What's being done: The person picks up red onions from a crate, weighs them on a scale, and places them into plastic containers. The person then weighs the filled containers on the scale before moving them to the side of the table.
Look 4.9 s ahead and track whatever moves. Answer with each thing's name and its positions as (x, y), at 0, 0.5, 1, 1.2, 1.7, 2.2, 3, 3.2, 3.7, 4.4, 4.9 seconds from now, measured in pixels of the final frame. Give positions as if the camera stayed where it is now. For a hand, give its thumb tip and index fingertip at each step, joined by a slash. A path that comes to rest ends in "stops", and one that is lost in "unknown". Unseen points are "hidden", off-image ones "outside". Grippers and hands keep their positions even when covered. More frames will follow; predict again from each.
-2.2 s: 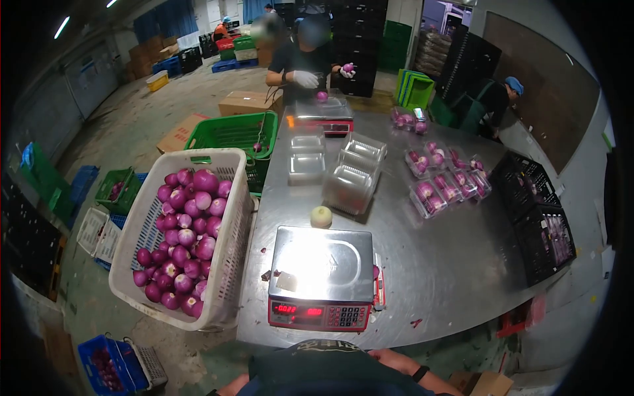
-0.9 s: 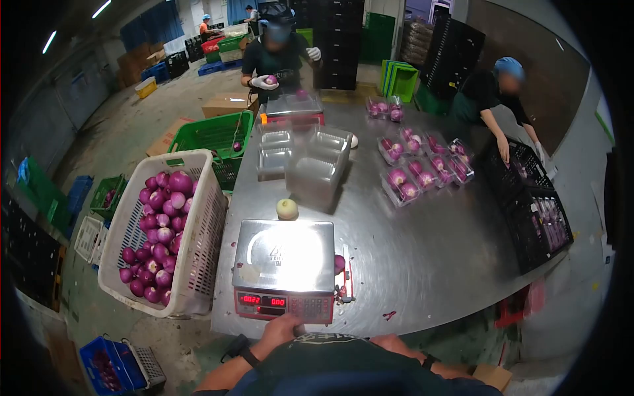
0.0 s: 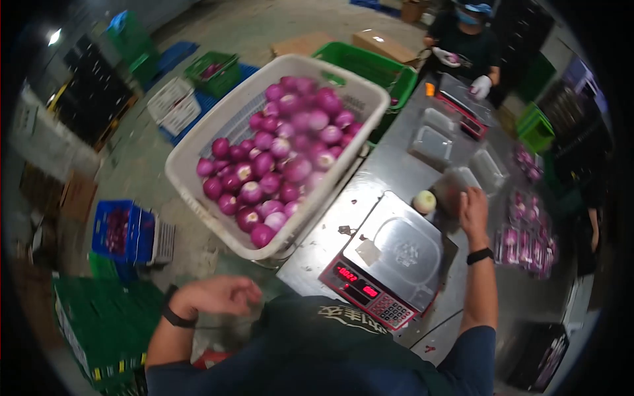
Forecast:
clear plastic clamshell container: (475, 178) (473, 181) (404, 247) (402, 242) (402, 242) (402, 242) (402, 242) (402, 242) (402, 242) (397, 250) (403, 254)
red onion: hidden (297, 162) (301, 151) (311, 135) (414, 226) (410, 254) (428, 258) (419, 259) (414, 257) (418, 260) (426, 271)
pale red onion: (276, 222) (276, 222) (276, 222) (276, 222) (279, 220) (277, 210) (392, 262) (394, 260) (383, 253) (388, 254) (400, 258)
left hand: (249, 312)/(258, 299) (287, 172)/(287, 156) (304, 161)/(301, 148) (318, 142)/(323, 148) (279, 227)/(270, 210) (282, 220)/(278, 196) (395, 282)/(406, 249) (396, 273)/(406, 252) (377, 247)/(375, 226) (360, 261)/(363, 255) (379, 261)/(380, 251)
right hand: (466, 194)/(472, 185) (468, 192)/(476, 199) (378, 270)/(394, 256) (350, 229)/(381, 190) (395, 228)/(422, 211) (395, 259)/(419, 242) (414, 272)/(443, 244) (408, 272)/(434, 245) (427, 260)/(444, 250) (427, 281)/(441, 247) (423, 301)/(433, 285)

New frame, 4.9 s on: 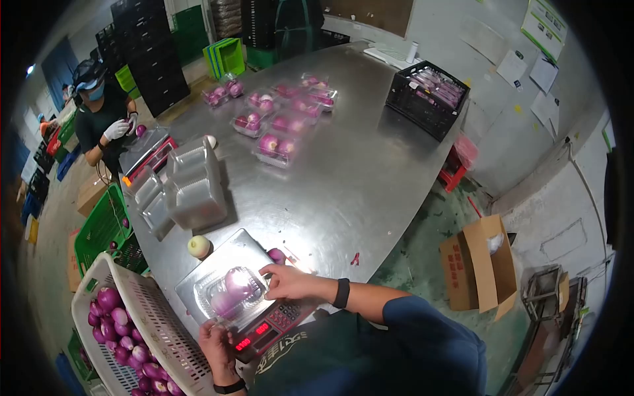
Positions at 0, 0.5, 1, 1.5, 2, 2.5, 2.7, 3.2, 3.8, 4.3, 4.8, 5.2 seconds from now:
clear plastic clamshell container: (231, 291) (267, 246) (275, 182) (274, 169) (289, 128) (296, 126) stops
clear plastic clamshell container: hidden hidden (191, 180) (191, 180) (191, 180) (191, 180) (192, 183) (191, 211) (214, 290) (225, 285) stops
red onion: (241, 283) (279, 235) (282, 176) (279, 161) hidden hidden hidden hidden hidden hidden hidden hidden
pale red onion: (224, 304) (252, 243) (264, 173) (262, 161) (276, 122) hidden hidden hidden hidden hidden hidden hidden
dark red onion: hidden hidden hidden hidden hidden hidden hidden hidden (134, 373) (142, 326) (196, 288) (210, 284)
left hand: (220, 327)/(213, 322) (237, 294)/(230, 289) (174, 387)/(168, 388) (177, 384)/outside (177, 390)/outside outside outside (144, 380)/(141, 383) (127, 366)/(132, 364) (134, 356)/(136, 361) (153, 373)/(146, 359) (136, 371)/(125, 353)
right hand: (267, 294)/(262, 272) (281, 228)/(281, 223) (278, 184)/(291, 162) (269, 175)/(255, 167) (285, 136)/(277, 124) (186, 200)/(182, 194) (185, 210)/(193, 206) (198, 253)/(199, 245) (187, 336)/(173, 320) (139, 333)/(140, 315) (194, 275)/(190, 280) (213, 301)/(203, 266)

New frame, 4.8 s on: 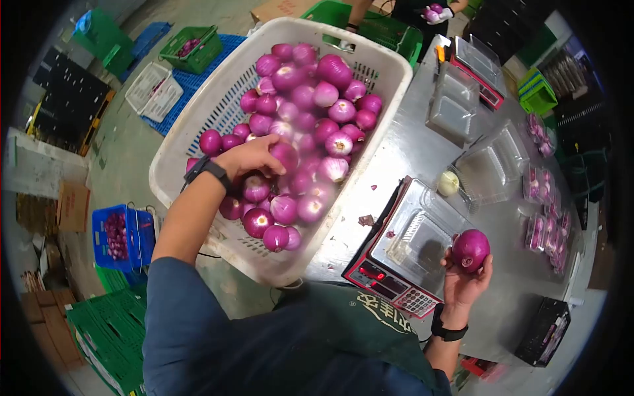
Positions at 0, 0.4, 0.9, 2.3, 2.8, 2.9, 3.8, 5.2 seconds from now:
clear plastic clamshell container: (431, 238) (431, 238) (431, 238) (429, 247) (476, 263) (484, 257) (527, 225) (527, 225)
clear plastic clamshell container: hidden hidden (499, 158) (499, 158) (499, 158) (499, 158) (498, 157) (434, 244)
dark red onion: (471, 248) (474, 261) (458, 257) (451, 256) (493, 271) (497, 266) hidden hidden
red onion: (282, 157) (362, 211) (438, 253) (425, 256) (481, 260) (491, 250) hidden hidden
left hand: (282, 173)/(289, 150) (367, 221)/(370, 175) (435, 267)/(444, 249) (408, 265)/(404, 261) (467, 269)/(464, 253) (473, 276)/(470, 259) (286, 286)/(277, 263) (359, 216)/(349, 179)
right hand: (493, 254)/(471, 235) (464, 273)/(482, 242) (445, 269)/(467, 246) (446, 291)/(454, 276) (498, 281)/(488, 268) (502, 273)/(493, 266) (492, 174)/(493, 176) (333, 225)/(354, 176)

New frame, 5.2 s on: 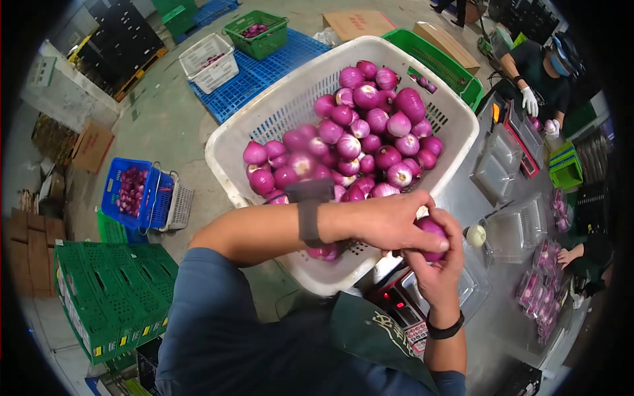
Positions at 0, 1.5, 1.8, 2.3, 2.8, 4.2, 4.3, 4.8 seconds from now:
red onion: (430, 239) (458, 291) (452, 308) (455, 308) (451, 312) stops
pale red onion: hidden (459, 223) (460, 302) (445, 296) (445, 296) (445, 296) (445, 296) (439, 296)
dark red onion: hidden (306, 174) (306, 174) (281, 161) (265, 153) (456, 309) (466, 310) (458, 292)
left hand: (439, 248)/(426, 214) (463, 244)/(472, 218) (456, 307)/(467, 296) (465, 257)/(481, 236) (260, 168)/(266, 152) (459, 329)/(475, 293) (460, 319)/(471, 287) (443, 303)/(451, 283)
right hand: (405, 250)/(435, 213) (459, 294)/(475, 285) (456, 313)/(473, 304) (472, 317)/(482, 314) (475, 312)/(483, 308) (452, 332)/(474, 300) (463, 327)/(486, 302) (476, 310)/(486, 297)

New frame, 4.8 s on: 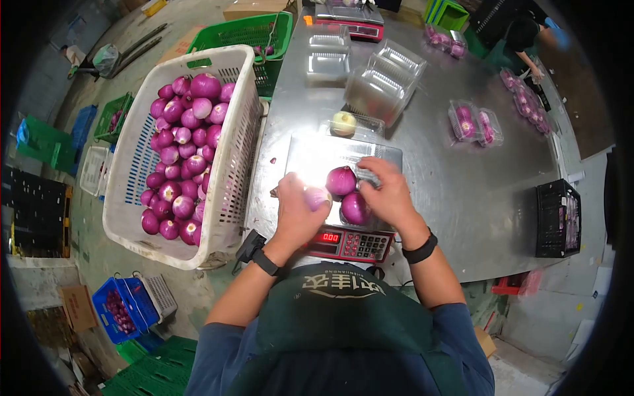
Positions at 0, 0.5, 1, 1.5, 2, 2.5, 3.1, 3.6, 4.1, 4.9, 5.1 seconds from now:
clear plastic clamshell container: (487, 127) (487, 127) (487, 127) (487, 127) (487, 127) (487, 127) (515, 122) (548, 118) hidden hidden hidden
clear plastic clamshell container: (464, 121) (464, 121) (464, 121) (464, 121) (464, 121) (464, 121) (498, 116) (537, 113) hidden hidden hidden
clear plastic clamshell container: (349, 178) (345, 184) (340, 196) (379, 188) (443, 146) (452, 113) (490, 109) (524, 107) hidden hidden hidden
clear plastic clamshell container: hidden hidden hidden (391, 75) (391, 75) (391, 75) (391, 75) (391, 75) (384, 80) (344, 178) (340, 177)
red onion: (356, 208) (356, 208) (356, 208) (385, 202) (448, 156) hidden hidden hidden hidden hidden hidden
pale red onion: (317, 200) (318, 201) (318, 201) (356, 193) (439, 132) (442, 107) hidden hidden hidden hidden hidden
dark red onion: (341, 181) (341, 182) (341, 182) (377, 177) (451, 143) (451, 113) hidden hidden hidden hidden hidden
left hand: (324, 202)/(310, 180) (276, 206)/(271, 197) (294, 216)/(297, 213) (334, 199)/(334, 195) (301, 184)/(292, 170) (212, 210)/(199, 218) unknown
right hand: (365, 182)/(362, 161) (375, 148)/(386, 140) (379, 231)/(380, 187) (403, 216)/(410, 200) (456, 150)/(448, 155) (435, 126)/(437, 108) unknown

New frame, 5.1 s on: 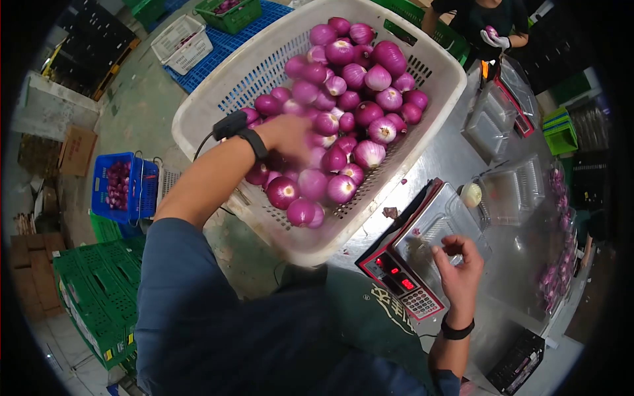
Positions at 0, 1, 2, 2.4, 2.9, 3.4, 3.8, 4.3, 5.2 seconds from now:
clear plastic clamshell container: (443, 238) (443, 238) (443, 238) (443, 238) (443, 238) (440, 243) (443, 247) (437, 237) (437, 252)
white-streaked red onion: hidden (477, 260) (486, 275) (484, 274) (469, 261) (463, 259) (463, 259) (463, 259) (468, 278)
large pale red onion: (313, 184) (316, 184) (443, 258) (462, 260) (446, 256) (441, 255) (441, 255) (441, 255) (460, 268)
left hand: (305, 154)/(307, 137) (313, 205)/(314, 169) (438, 294)/(452, 212) (455, 279)/(471, 244) (449, 251)/(451, 240) (440, 245)/(437, 239) (444, 254)/(444, 252) (363, 274)/(360, 260) (433, 265)/(437, 255)
right hand: (434, 250)/(447, 240) (490, 265)/(481, 250) (479, 286)/(496, 263) (472, 286)/(497, 269) (466, 277)/(486, 269) (476, 269)/(483, 265) (476, 270)/(484, 266) (491, 238)/(493, 232) (464, 302)/(467, 288)

